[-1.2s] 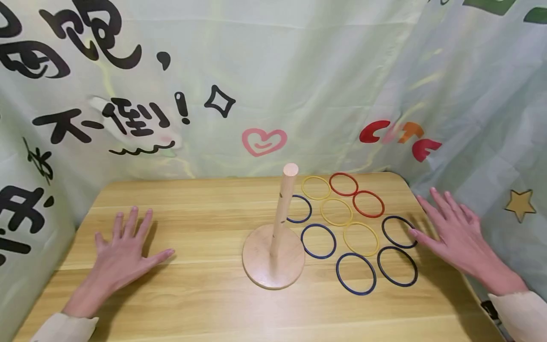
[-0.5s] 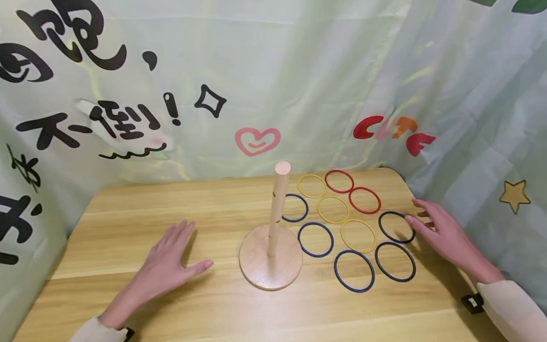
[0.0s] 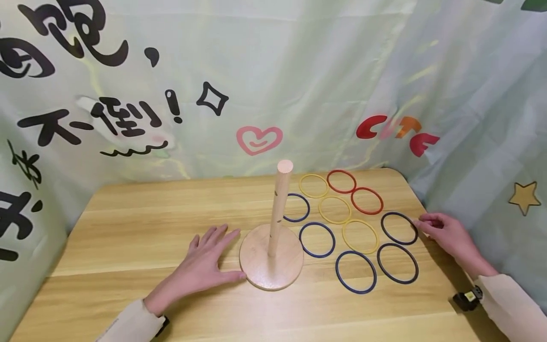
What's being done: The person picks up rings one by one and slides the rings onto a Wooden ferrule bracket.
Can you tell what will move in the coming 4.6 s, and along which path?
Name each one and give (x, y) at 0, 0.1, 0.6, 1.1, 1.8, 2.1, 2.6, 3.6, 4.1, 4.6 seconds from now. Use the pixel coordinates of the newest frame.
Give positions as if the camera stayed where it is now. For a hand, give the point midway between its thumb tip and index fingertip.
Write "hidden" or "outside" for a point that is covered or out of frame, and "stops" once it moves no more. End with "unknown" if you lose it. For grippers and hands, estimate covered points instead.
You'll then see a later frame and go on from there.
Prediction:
blue plastic ring: (399, 228) (399, 228) (402, 228) (401, 230) (399, 218) (388, 212) (359, 189) (288, 188) (276, 219) (274, 237)
right hand: (423, 221) (422, 223) (423, 226) (424, 228) (423, 217) (412, 209) (385, 180) (314, 179) (299, 211) (295, 231)

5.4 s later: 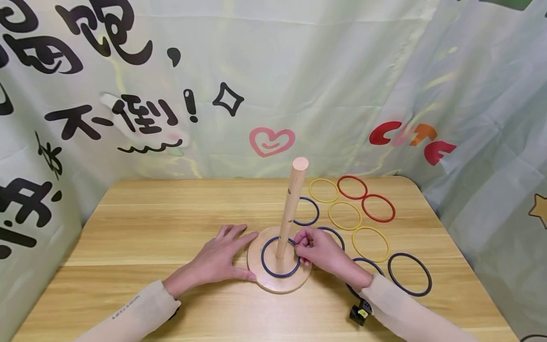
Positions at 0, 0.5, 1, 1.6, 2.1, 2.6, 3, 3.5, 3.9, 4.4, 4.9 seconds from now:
blue plastic ring: (409, 275) (409, 275) (409, 275) (409, 275) (409, 275) (408, 272) (413, 272) (410, 260) (404, 237) (375, 197) (334, 170)
right hand: (300, 249) (301, 249) (317, 254) (392, 251) (428, 258) (431, 267) (435, 268) (430, 253) (426, 228) (403, 185) (363, 157)

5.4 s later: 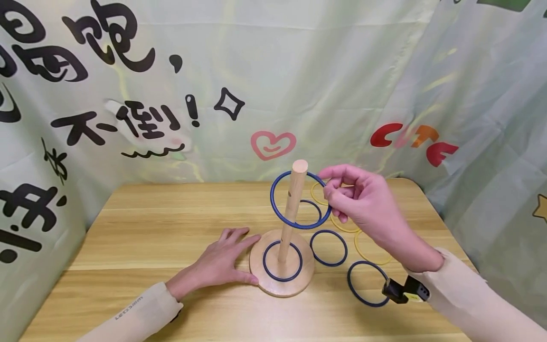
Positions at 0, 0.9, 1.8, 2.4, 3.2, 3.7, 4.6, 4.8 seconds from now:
blue plastic ring: (301, 199) (282, 247) (280, 259) stops
blue plastic ring: (369, 284) (369, 284) (369, 284) (369, 284) (369, 283) (369, 289) (364, 236) (360, 214)
right hand: (326, 188) (302, 240) (300, 252) (331, 247) (391, 274) (390, 282) (384, 223) (381, 201)

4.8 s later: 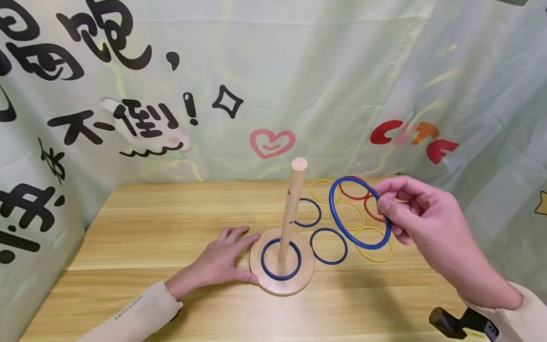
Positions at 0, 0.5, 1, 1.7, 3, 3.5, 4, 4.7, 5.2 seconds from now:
blue plastic ring: (360, 213) (323, 175) (295, 192) (283, 230) (281, 258) stops
right hand: (382, 199) (349, 164) (322, 183) (307, 224) (300, 250) (314, 243) (344, 237) (349, 239) (353, 230)

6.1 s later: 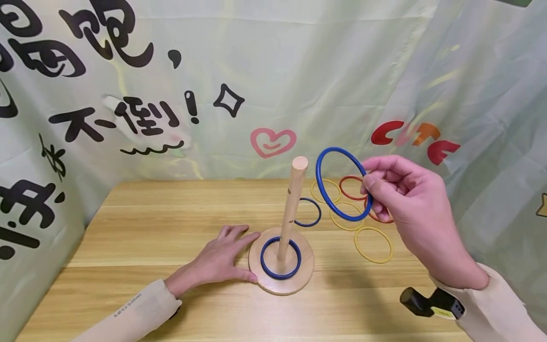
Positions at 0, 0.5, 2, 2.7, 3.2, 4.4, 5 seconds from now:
blue plastic ring: (344, 184) (312, 182) (280, 252) stops
right hand: (365, 177) (339, 174) (301, 246) (301, 249) (312, 232) (325, 213) (328, 202)

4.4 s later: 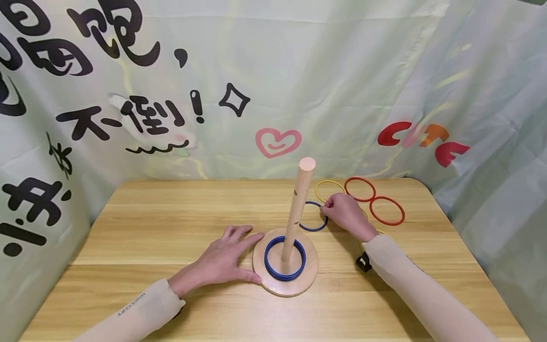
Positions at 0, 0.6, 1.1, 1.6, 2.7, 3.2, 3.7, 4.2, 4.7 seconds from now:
blue plastic ring: (312, 216) (314, 209) (323, 191) (346, 163) (308, 192) (290, 225) (285, 246) (285, 254) (285, 255)
right hand: (329, 214) (333, 203) (342, 187) (364, 159) (331, 183) (312, 217) (306, 239) (306, 245) (305, 247)

